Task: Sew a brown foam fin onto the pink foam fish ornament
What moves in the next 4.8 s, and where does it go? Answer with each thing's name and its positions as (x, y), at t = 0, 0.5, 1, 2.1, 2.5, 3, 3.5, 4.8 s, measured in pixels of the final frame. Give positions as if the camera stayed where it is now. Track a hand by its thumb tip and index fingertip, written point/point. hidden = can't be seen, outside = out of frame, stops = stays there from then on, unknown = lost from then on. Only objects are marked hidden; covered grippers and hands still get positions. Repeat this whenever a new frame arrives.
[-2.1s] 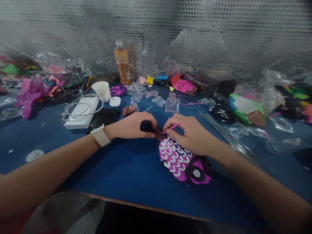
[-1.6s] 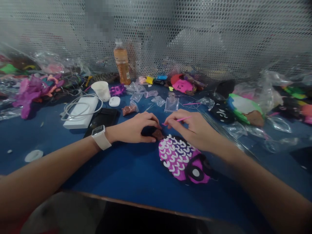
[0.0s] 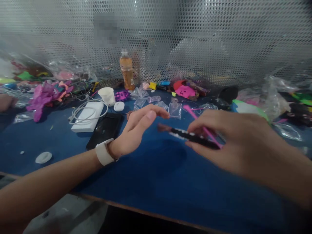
pink fish ornament with white scales and brown fin: (192, 137) (185, 167) stops
thin pink plastic tool: (202, 126) (186, 117) (175, 123) (174, 121) (185, 129) (169, 145) (161, 150) (166, 137)
black foam clay lump: hidden (152, 139) (154, 143) (150, 142) (144, 139) stops
left hand: (155, 110)/(168, 116) (162, 151)/(163, 150) (165, 158)/(162, 154) (158, 158)/(159, 154) (150, 155)/(155, 152) (150, 152)/(156, 149) (150, 153)/(156, 149) (151, 153)/(163, 145)
right hand: (186, 144)/(191, 138) (178, 127)/(173, 120) (170, 131)/(165, 129) (170, 136)/(162, 119) (177, 128)/(165, 121) (161, 141)/(165, 160) (152, 148)/(158, 164) (159, 132)/(164, 148)

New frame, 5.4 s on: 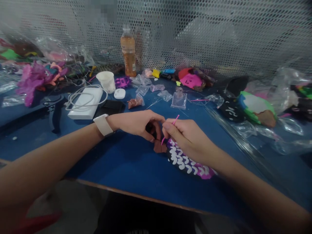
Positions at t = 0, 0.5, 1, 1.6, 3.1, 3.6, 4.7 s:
thin pink plastic tool: (170, 129) (177, 127) (172, 136) (170, 140) (171, 141) (169, 142) (167, 142)
right hand: (163, 124)/(168, 141) (170, 119)/(173, 139) (162, 132)/(168, 148) (159, 141)/(165, 155) (164, 140)/(168, 154) (163, 142)/(165, 154) (162, 142)/(166, 154)

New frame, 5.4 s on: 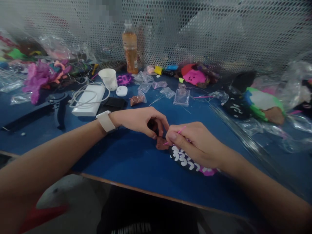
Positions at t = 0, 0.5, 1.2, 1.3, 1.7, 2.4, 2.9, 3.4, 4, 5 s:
thin pink plastic tool: (175, 135) (173, 135) (171, 134) (173, 134) (176, 132) (175, 132) (180, 132) (173, 137) (174, 131) (178, 125)
right hand: (168, 134)/(176, 149) (167, 134)/(169, 147) (167, 132)/(168, 145) (166, 131)/(170, 144) (169, 130)/(179, 145) (168, 129)/(179, 142) (170, 130)/(179, 146) (162, 136)/(166, 149) (163, 128)/(169, 142) (169, 119)/(174, 134)

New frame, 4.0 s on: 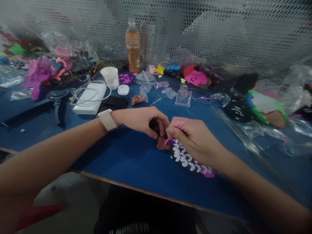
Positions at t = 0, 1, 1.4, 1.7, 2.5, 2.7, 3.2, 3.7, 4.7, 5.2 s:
thin pink plastic tool: (175, 131) (180, 125) (179, 126) (179, 127) (183, 131) (182, 134) (180, 137) stops
right hand: (165, 128)/(170, 142) (171, 119)/(176, 135) (170, 121)/(175, 136) (169, 122)/(175, 137) (178, 135)/(172, 137) (179, 138)/(170, 141) (179, 139)/(168, 142) (180, 140)/(169, 143) (182, 141)/(172, 143) (182, 141)/(172, 144)

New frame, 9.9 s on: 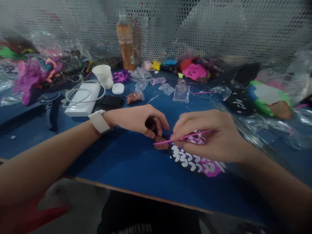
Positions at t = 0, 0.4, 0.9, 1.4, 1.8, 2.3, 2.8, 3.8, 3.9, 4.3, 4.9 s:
thin pink plastic tool: (183, 137) (178, 139) (177, 139) (179, 139) (180, 139) (181, 138) (178, 141) stops
right hand: (176, 144)/(172, 146) (174, 143)/(166, 146) (174, 143)/(166, 146) (177, 141)/(170, 147) (177, 141)/(171, 146) (178, 141)/(170, 145) (176, 144)/(166, 149) (177, 143)/(169, 149) (177, 143)/(169, 149) (178, 144)/(169, 150) (180, 143)/(171, 149)

